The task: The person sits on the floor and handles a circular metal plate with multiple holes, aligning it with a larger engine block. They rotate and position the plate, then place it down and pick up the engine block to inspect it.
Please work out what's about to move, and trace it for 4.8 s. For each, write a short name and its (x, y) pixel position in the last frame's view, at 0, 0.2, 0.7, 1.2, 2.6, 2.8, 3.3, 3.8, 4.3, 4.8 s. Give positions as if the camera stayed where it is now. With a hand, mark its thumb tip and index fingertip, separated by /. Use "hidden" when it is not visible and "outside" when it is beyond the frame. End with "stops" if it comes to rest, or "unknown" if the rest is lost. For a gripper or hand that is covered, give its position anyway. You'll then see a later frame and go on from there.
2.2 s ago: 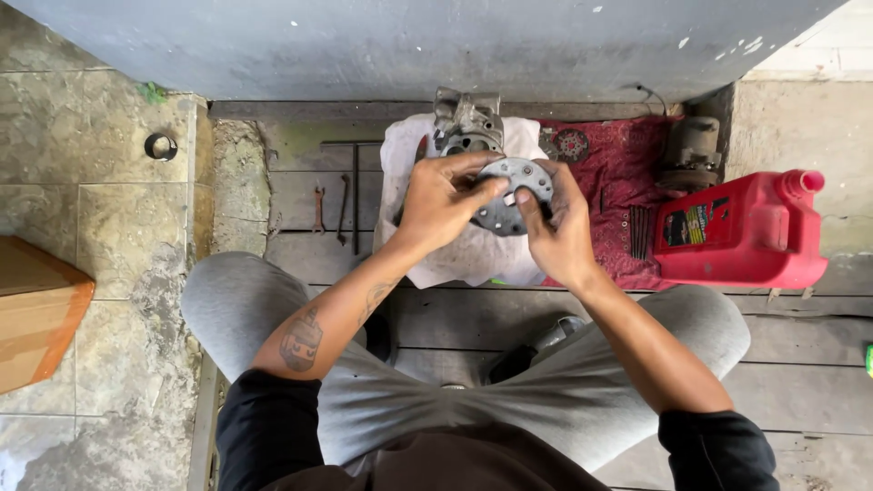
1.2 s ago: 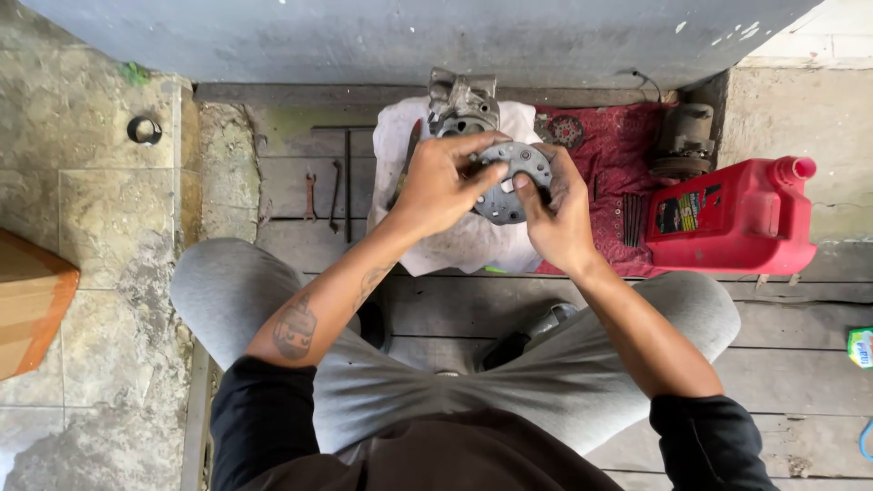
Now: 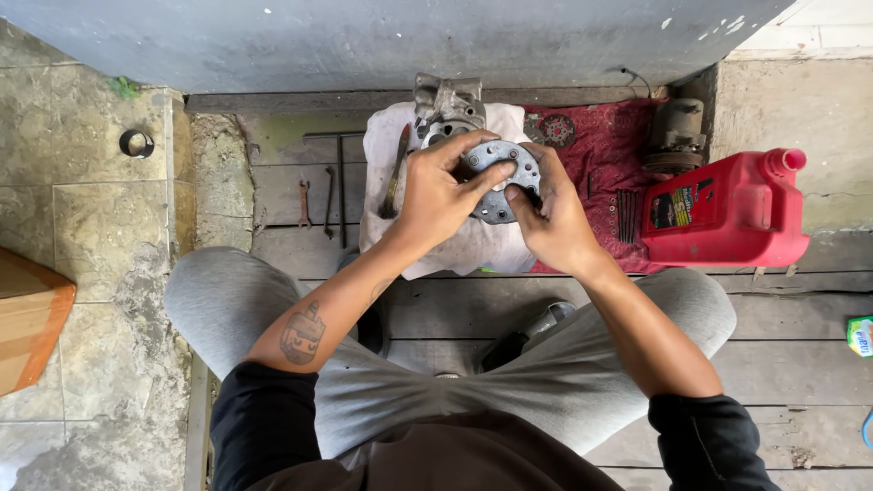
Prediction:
round perforated metal plate: (499, 181) (505, 179) (503, 189) (509, 181) (507, 177) (508, 180) (512, 165) (508, 143) (513, 148) (513, 160)
left hand: (514, 171)/(502, 141) (497, 168)/(507, 137) (487, 189)/(500, 145) (491, 169)/(505, 137) (485, 155)/(481, 158) (487, 155)/(478, 166) (481, 136)/(475, 135) (467, 129)/(465, 124) (479, 139)/(467, 133) (488, 147)/(478, 145)
right hand: (504, 195)/(509, 149) (509, 194)/(514, 149) (510, 201)/(510, 160) (514, 184)/(516, 146) (521, 183)/(519, 161) (521, 187)/(517, 163) (526, 179)/(526, 135) (526, 157)/(529, 127) (529, 159)/(529, 124) (528, 165)/(528, 130)

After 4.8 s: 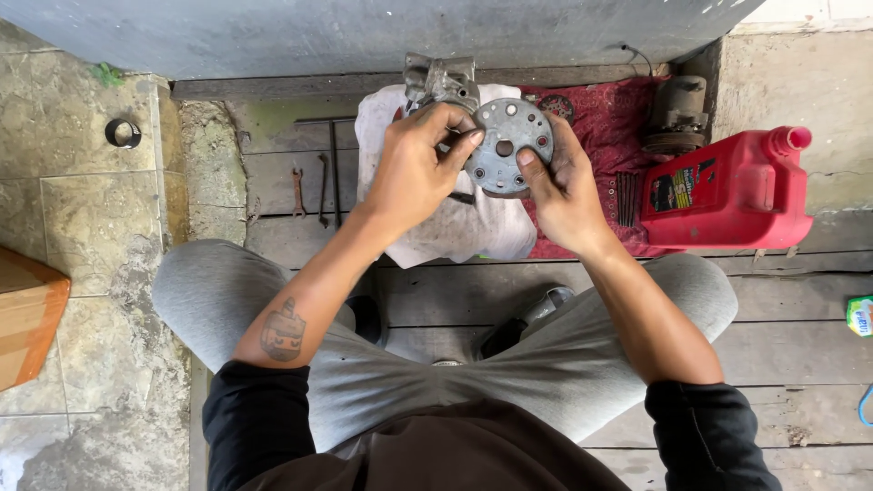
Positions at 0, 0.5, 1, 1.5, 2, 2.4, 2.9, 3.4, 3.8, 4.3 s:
round perforated metal plate: (506, 147) (505, 147) (503, 155) (503, 160) (512, 149) (522, 137) (501, 158) (500, 171) stops
left hand: (480, 134)/(470, 133) (481, 141)/(473, 133) (483, 151)/(459, 102) (479, 180)/(481, 77) (475, 158)/(478, 82) (471, 136)/(476, 124) (491, 149)/(472, 103) (481, 160)/(487, 126) (477, 158)/(485, 135) (485, 138)/(483, 131)
right hand: (522, 152)/(521, 116) (518, 153)/(517, 113) (519, 165)/(519, 120) (521, 169)/(516, 127) (528, 159)/(528, 114) (543, 137)/(539, 106) (518, 165)/(516, 127) (514, 173)/(506, 144) (515, 174)/(507, 144) (515, 160)/(506, 143)

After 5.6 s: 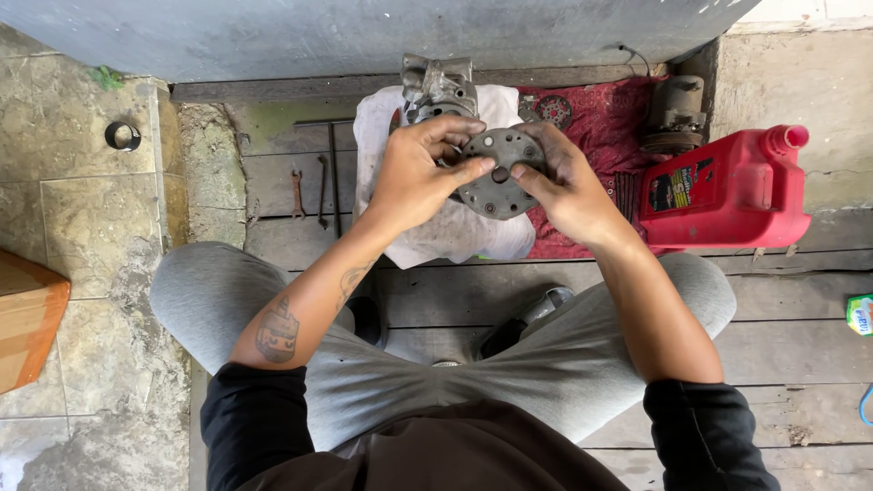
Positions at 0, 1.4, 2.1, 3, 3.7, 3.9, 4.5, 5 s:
left hand: (490, 167)/(481, 126) (480, 162)/(468, 174) (492, 159)/(477, 186) (503, 174)/(468, 189) (491, 141)/(464, 181) (491, 139)/(465, 183) (500, 143)/(470, 144) (487, 166)/(472, 134)
right hand: (512, 173)/(504, 142) (513, 174)/(513, 130) (515, 181)/(512, 141) (509, 186)/(509, 142) (502, 183)/(501, 147) (502, 176)/(502, 140) (494, 181)/(494, 150) (500, 190)/(509, 122)

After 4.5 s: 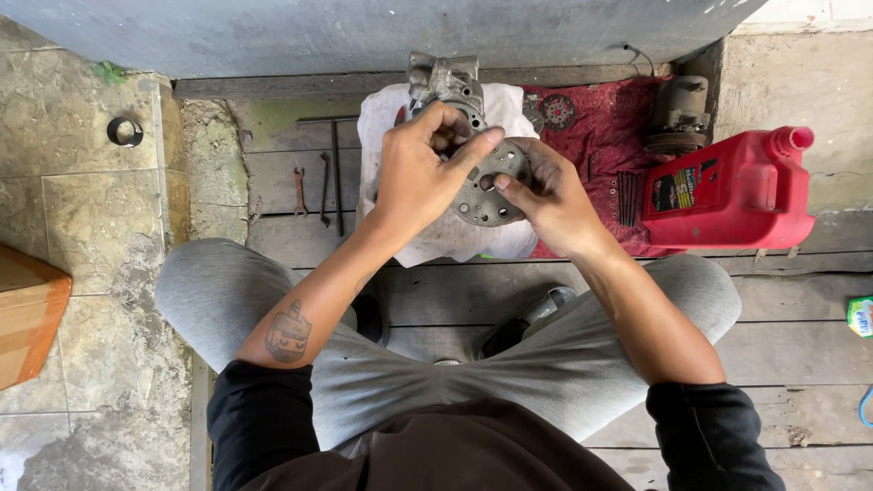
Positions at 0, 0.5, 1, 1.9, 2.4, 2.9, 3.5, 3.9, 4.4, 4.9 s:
round perforated metal plate: (490, 181) (501, 161) (507, 145) (516, 152) (514, 168) (525, 146) (513, 171) (502, 178) (504, 179) (538, 148)
left hand: (501, 138)/(471, 140) (488, 162)/(473, 129) (485, 137)/(471, 114) (481, 135)/(482, 121) (483, 138)/(481, 149) (473, 137)/(476, 143) (482, 131)/(489, 139) (477, 128)/(484, 130) (476, 137)/(489, 124) (450, 117)/(455, 93)
right hand: (494, 178)/(495, 146) (501, 186)/(510, 117) (521, 151)/(534, 105) (527, 157)/(540, 117) (528, 174)/(532, 127) (537, 151)/(538, 128) (514, 175)/(516, 156) (493, 187)/(498, 165) (511, 193)/(510, 159) (546, 161)/(549, 121)

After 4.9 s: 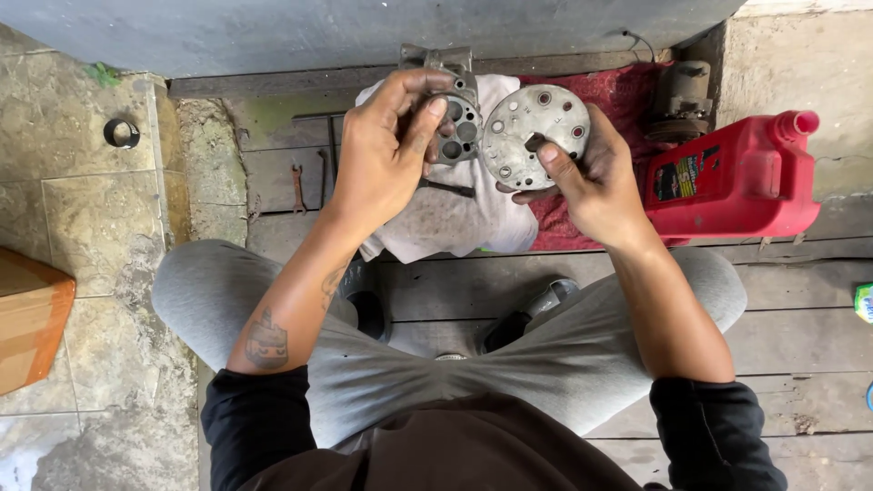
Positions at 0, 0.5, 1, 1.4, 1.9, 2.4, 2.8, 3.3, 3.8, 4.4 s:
round perforated metal plate: (536, 139) (531, 140) (530, 144) (528, 148) (518, 163) (517, 162) (520, 161) (527, 154) (546, 145) (528, 158)
left hand: (444, 109)/(450, 84) (468, 131)/(476, 116) (474, 127)/(483, 119) (473, 129)/(476, 121) (470, 137)/(479, 138) (467, 148)/(473, 145) (472, 137)/(475, 136) (462, 155)/(470, 150) (475, 152)/(476, 123) (474, 150)/(449, 137)
right hand: (544, 152)/(547, 110) (537, 154)/(540, 118) (526, 148)/(534, 134) (527, 154)/(536, 138) (519, 168)/(524, 150) (515, 163)/(520, 145) (522, 164)/(524, 146) (528, 160)/(532, 141) (541, 149)/(549, 127) (532, 173)/(545, 143)

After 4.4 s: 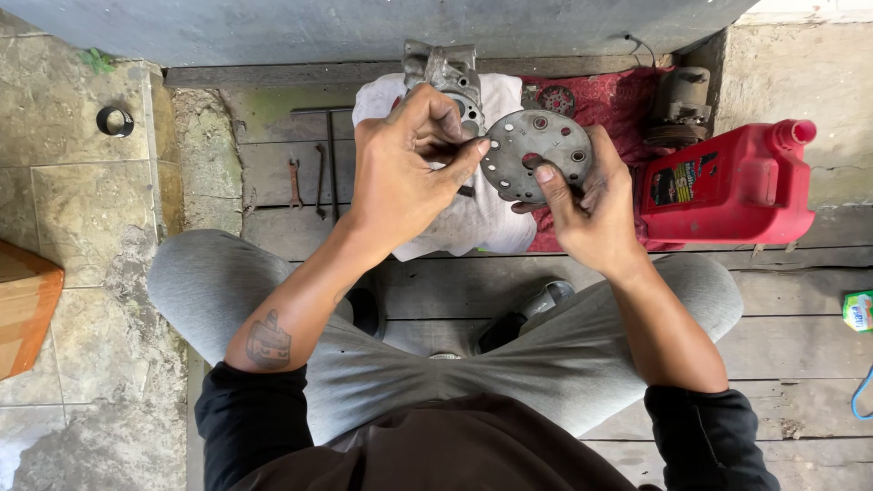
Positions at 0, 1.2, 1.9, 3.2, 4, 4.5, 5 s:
round perforated metal plate: (535, 158) (520, 168) (522, 168) (521, 153) (526, 136) (516, 133) (501, 148)
left hand: (481, 148)/(457, 135) (488, 157)/(487, 135) (490, 148)/(491, 136) (497, 128)/(469, 116) (480, 134)/(469, 122) (486, 123)/(474, 83) (476, 138)/(474, 112)
right hand: (538, 173)/(551, 143) (527, 169)/(529, 145) (524, 168)/(527, 144) (523, 174)/(542, 105) (536, 135)/(529, 124) (515, 151)/(517, 108) (500, 176)/(504, 122)

